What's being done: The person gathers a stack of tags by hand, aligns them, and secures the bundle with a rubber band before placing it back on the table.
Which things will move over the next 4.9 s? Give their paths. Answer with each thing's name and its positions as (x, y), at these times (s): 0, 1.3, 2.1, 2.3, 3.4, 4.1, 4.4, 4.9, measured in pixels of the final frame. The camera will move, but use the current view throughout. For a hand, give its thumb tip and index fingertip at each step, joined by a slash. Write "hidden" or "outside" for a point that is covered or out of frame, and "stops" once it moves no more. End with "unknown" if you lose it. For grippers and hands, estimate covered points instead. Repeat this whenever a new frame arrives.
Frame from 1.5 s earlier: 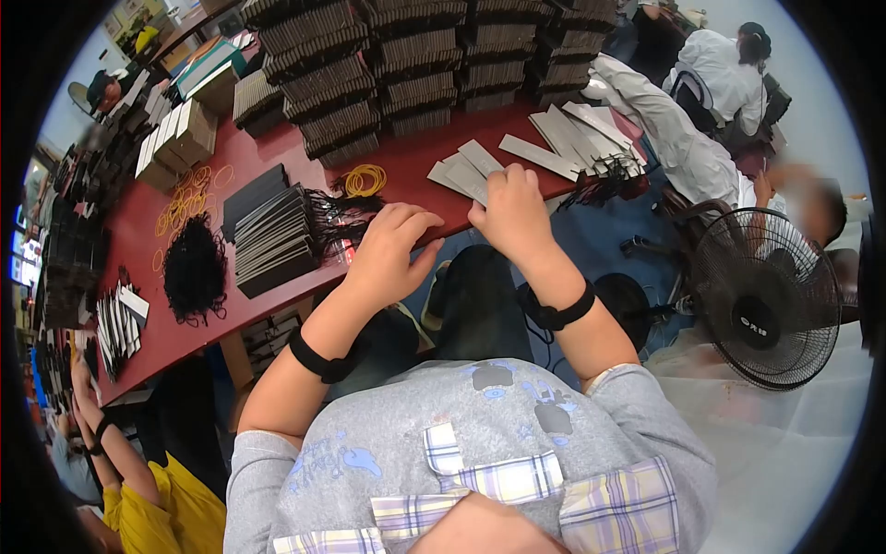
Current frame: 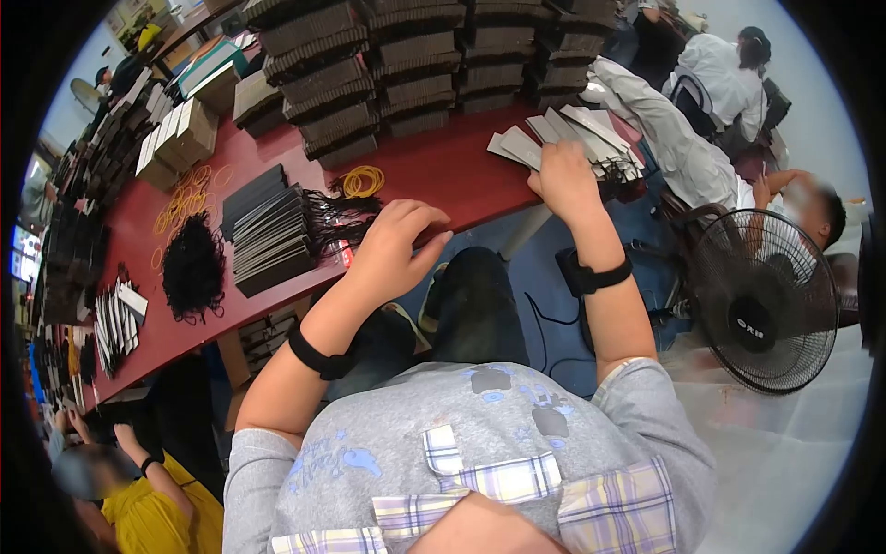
small bunch of white-faced tags with black strings: (527, 150) (423, 180) (242, 166) (251, 177) hidden hidden hidden hidden
left hand: (444, 239)/(442, 218) (450, 204)/(437, 179) (239, 116)/(259, 118) (246, 136)/(259, 133) (282, 294)/(262, 256) (280, 297)/(259, 261) (276, 299)/(251, 260) (276, 287)/(239, 230)
right hand: (536, 171)/(548, 157) (434, 205)/(415, 135) (366, 260)/(358, 232) (304, 251)/(315, 185) (268, 207)/(276, 186) (268, 215)/(287, 201) (275, 212)/(283, 195) (300, 281)/(261, 212)

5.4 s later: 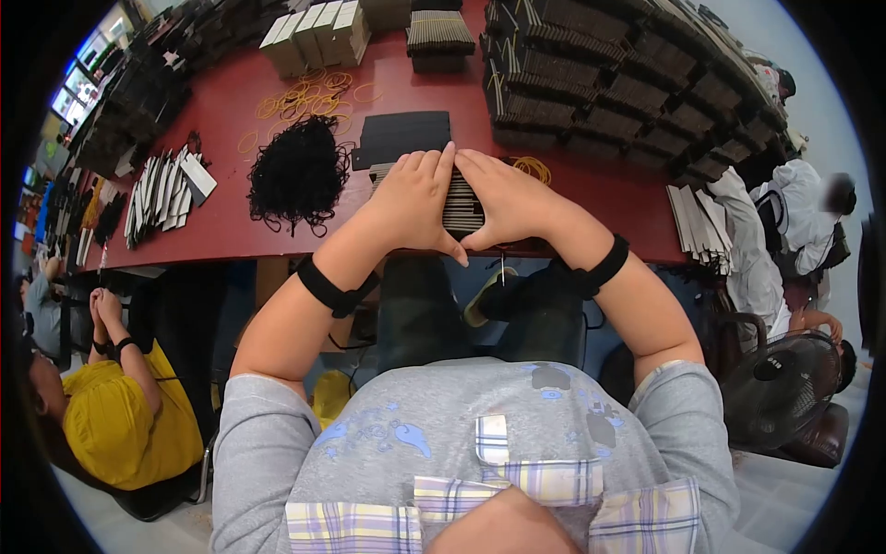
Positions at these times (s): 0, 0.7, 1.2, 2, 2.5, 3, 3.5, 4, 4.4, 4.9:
thick stack of dark tags with black strings: (440, 201) (542, 211) (510, 210) (446, 167) (438, 166) (430, 175) (422, 171) stops
left hand: (462, 254)/(448, 143) (499, 258)/(614, 187) (437, 236)/(556, 151) (492, 212)/(412, 122) (497, 210)/(399, 126) (491, 208)/(385, 131) (485, 191)/(386, 138) (491, 190)/(375, 144) stops
right hand: (468, 242)/(454, 152) (599, 266)/(507, 204) (524, 279)/(557, 287) (430, 124)/(454, 142) (442, 130)/(445, 122) (428, 117)/(425, 150) (403, 177)/(452, 154) (382, 151)/(433, 122) (383, 144)/(427, 124) (412, 183)/(453, 141)

